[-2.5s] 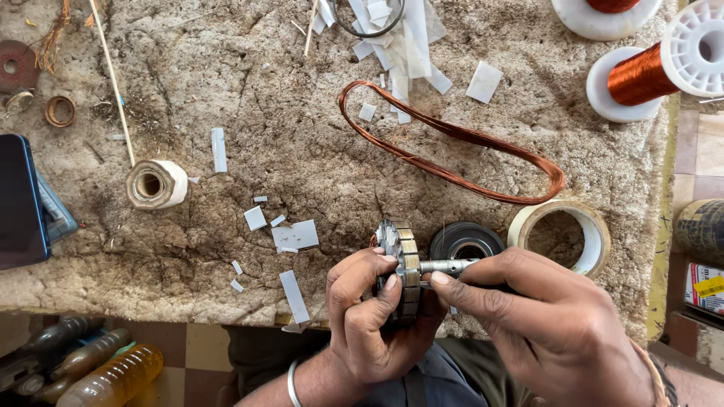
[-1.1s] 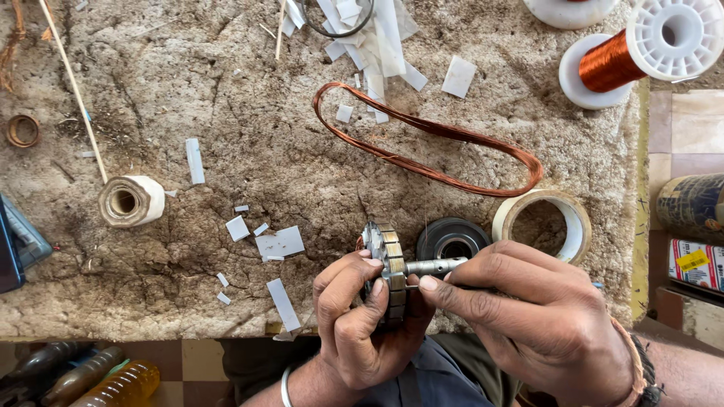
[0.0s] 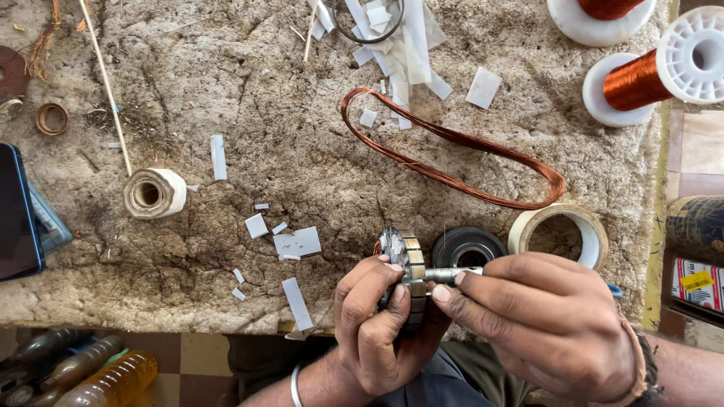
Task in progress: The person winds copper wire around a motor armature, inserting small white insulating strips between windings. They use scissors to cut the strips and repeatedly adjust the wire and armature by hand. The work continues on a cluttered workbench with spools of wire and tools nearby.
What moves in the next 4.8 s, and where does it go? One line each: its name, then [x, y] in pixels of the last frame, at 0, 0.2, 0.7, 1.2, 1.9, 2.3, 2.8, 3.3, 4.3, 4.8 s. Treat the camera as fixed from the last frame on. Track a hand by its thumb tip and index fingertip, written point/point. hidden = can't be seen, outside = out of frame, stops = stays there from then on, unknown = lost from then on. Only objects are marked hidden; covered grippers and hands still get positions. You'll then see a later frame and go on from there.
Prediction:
blue-handled scissors: [611, 291] [587, 286] [594, 318] [601, 349] hidden hidden hidden hidden [589, 343] hidden
small white insulating strip: [429, 294] [428, 293] [453, 298] [428, 323] [428, 310] [429, 309] [431, 307] [433, 315] [425, 312] [432, 311]
left hand: [443, 289]/[402, 292] [440, 289]/[401, 292] [438, 279]/[403, 286] [455, 301]/[386, 225] [442, 286]/[443, 239] [447, 291]/[441, 241] [448, 292]/[443, 240] [395, 323]/[435, 224] [390, 314]/[432, 244] [394, 305]/[432, 235]
right hand: [471, 321]/[444, 289] [473, 320]/[448, 293] [500, 317]/[472, 299] [480, 336]/[446, 321] [467, 309]/[442, 306] [469, 306]/[446, 300] [459, 309]/[445, 301] [462, 318]/[447, 309] [462, 314]/[438, 307] [458, 314]/[448, 305]

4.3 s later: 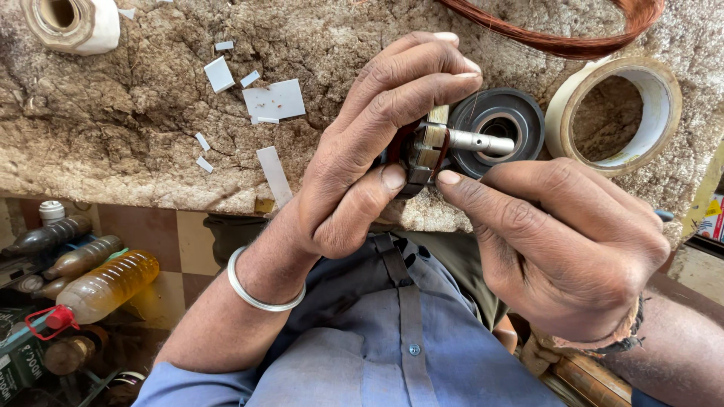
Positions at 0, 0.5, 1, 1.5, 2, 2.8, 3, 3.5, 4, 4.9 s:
motor armature with metal shaft: [428, 138] [434, 136] [426, 132] [432, 130] [432, 131] [433, 133] [433, 134] [433, 135] [426, 125] [412, 117]
blue-handled scissors: [661, 215] hidden hidden hidden hidden hidden hidden hidden hidden [698, 266]
small white insulating strip: [433, 185] [443, 186] [433, 165] [436, 167] [436, 164] [436, 169] [435, 172] [435, 175] [503, 219] [495, 283]
left hand: [390, 183]/[455, 82] [395, 173]/[457, 71] [389, 166]/[431, 77] [384, 164]/[413, 87] [386, 165]/[422, 86] [390, 167]/[431, 84] [399, 168]/[446, 79] [406, 165]/[458, 65] [417, 159]/[459, 43] [476, 311]/[468, 280]
right hand: [481, 191]/[453, 175] [474, 192]/[466, 174] [477, 177]/[455, 165] [472, 180]/[465, 163] [467, 178]/[462, 165] [468, 180]/[462, 167] [470, 175]/[462, 165] [473, 176]/[460, 161] [500, 220]/[526, 198] [476, 283]/[532, 275]

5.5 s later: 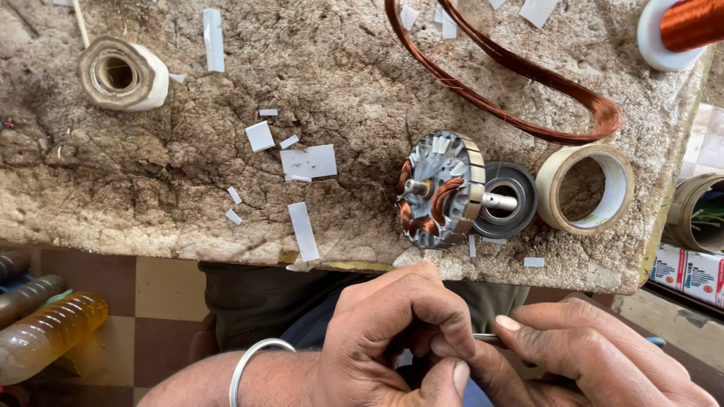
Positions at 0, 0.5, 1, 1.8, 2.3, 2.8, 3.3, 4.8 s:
motor armature with metal shaft: [445, 191] [445, 191] [445, 191] [445, 191] [445, 191] [445, 191] [445, 191] [437, 215]
blue-handled scissors: [653, 341] [618, 339] hidden hidden [267, 106] [230, 92] [209, 141] [209, 141]
small white insulating strip: [484, 336] [465, 339] hidden hidden hidden hidden [561, 307] [483, 244]
left hand: [462, 354]/[455, 337] [444, 363]/[435, 339] [406, 375]/[422, 326] [344, 261]/[355, 245] [262, 153]/[252, 166] [284, 157]/[232, 122] [435, 259]/[467, 104] [433, 283]/[467, 139]
right hand: [475, 334]/[525, 337] [455, 336]/[497, 336] [415, 346]/[436, 340] unknown

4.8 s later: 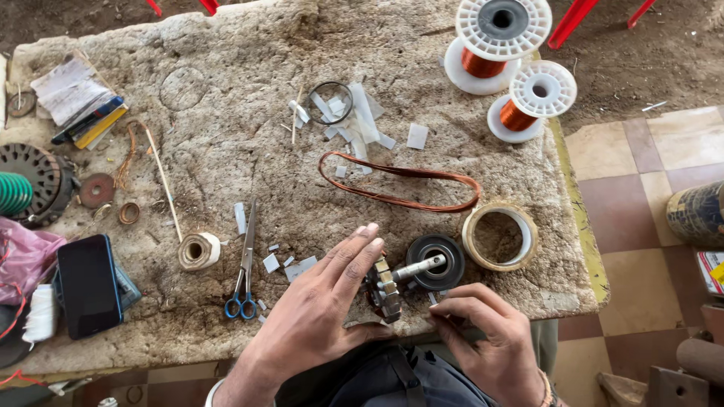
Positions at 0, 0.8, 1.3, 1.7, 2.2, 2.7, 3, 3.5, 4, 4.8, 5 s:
copper wire coil loop: [399, 182] [410, 187] [407, 182] [389, 184] [391, 179] [368, 184] [369, 179] [374, 175] [384, 175] [375, 151] [382, 159]
copper wire coil loop: [399, 184] [411, 189] [408, 184] [390, 187] [393, 184] [368, 199] [376, 197] [378, 190] [396, 192] [388, 173] [391, 176]
left hand: [393, 337]/[375, 237] [373, 162]/[359, 164] [364, 167]/[345, 156] [327, 176]/[296, 190] [339, 168]/[330, 164] [341, 171]/[338, 163] [355, 186]/[334, 154] [377, 169]/[371, 125] [366, 170]/[347, 137] [317, 158]/[306, 138] [329, 164]/[323, 146]
right hand: [435, 321]/[438, 308] [453, 363]/[462, 354] [516, 333]/[526, 324] [508, 329]/[516, 321] [483, 273]/[491, 264] [371, 172]/[354, 159] [375, 168]/[372, 157] [381, 164]/[378, 156] [385, 155]/[382, 138] [422, 142]/[426, 101] [421, 138]/[431, 96]

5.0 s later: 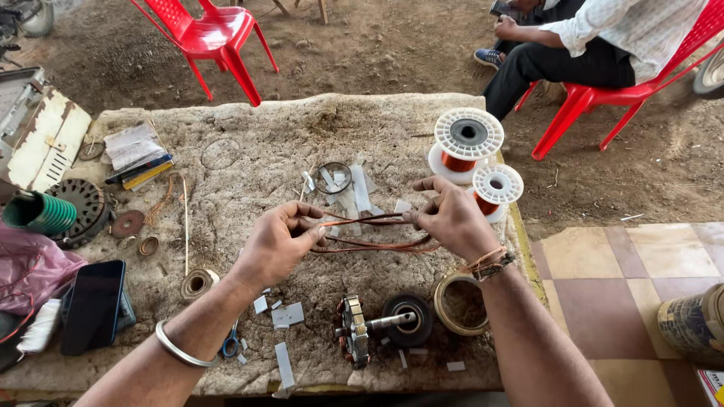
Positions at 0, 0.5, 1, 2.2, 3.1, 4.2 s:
copper wire coil loop: [368, 228] [384, 219] [390, 204] [429, 281] [341, 321] [315, 346]
left hand: [325, 228]/[323, 214] [315, 232]/[321, 217] [312, 229]/[314, 202] [415, 302]/[406, 292] [303, 347]/[315, 329] [258, 351]/[269, 327]
right hand: [401, 216]/[413, 186] [424, 194]/[426, 166] [439, 173]/[443, 145] [454, 354]/[478, 291] [408, 370]/[407, 323] [396, 379]/[378, 362]

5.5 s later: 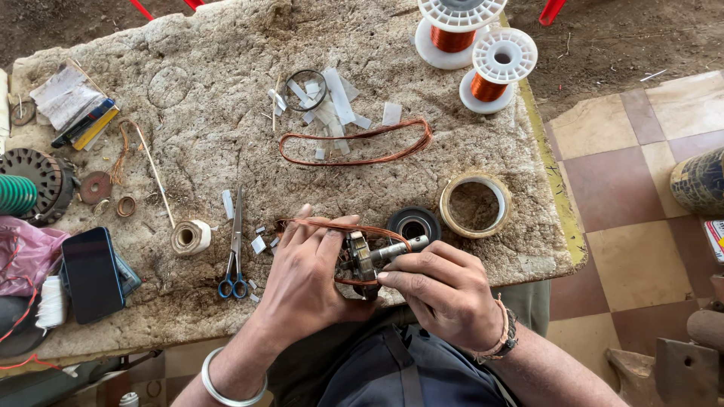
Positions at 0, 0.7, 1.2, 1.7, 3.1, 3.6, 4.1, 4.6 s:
copper wire coil loop: [343, 249] [318, 255] [309, 253] [318, 251] [316, 247] [315, 246] [311, 244] [323, 253]
left hand: [374, 294]/[350, 216] [358, 307]/[348, 264] [324, 297]/[341, 272] [346, 293]/[342, 264] [357, 289]/[353, 271] [341, 294]/[353, 272] [342, 289]/[350, 268] [321, 241]/[310, 185]
right hand: [396, 282]/[384, 275] [387, 280]/[377, 269] [382, 275]/[381, 254] [387, 277]/[380, 267] [389, 276]/[378, 266] [389, 280]/[380, 262] [386, 246]/[378, 213] [377, 251]/[372, 226]

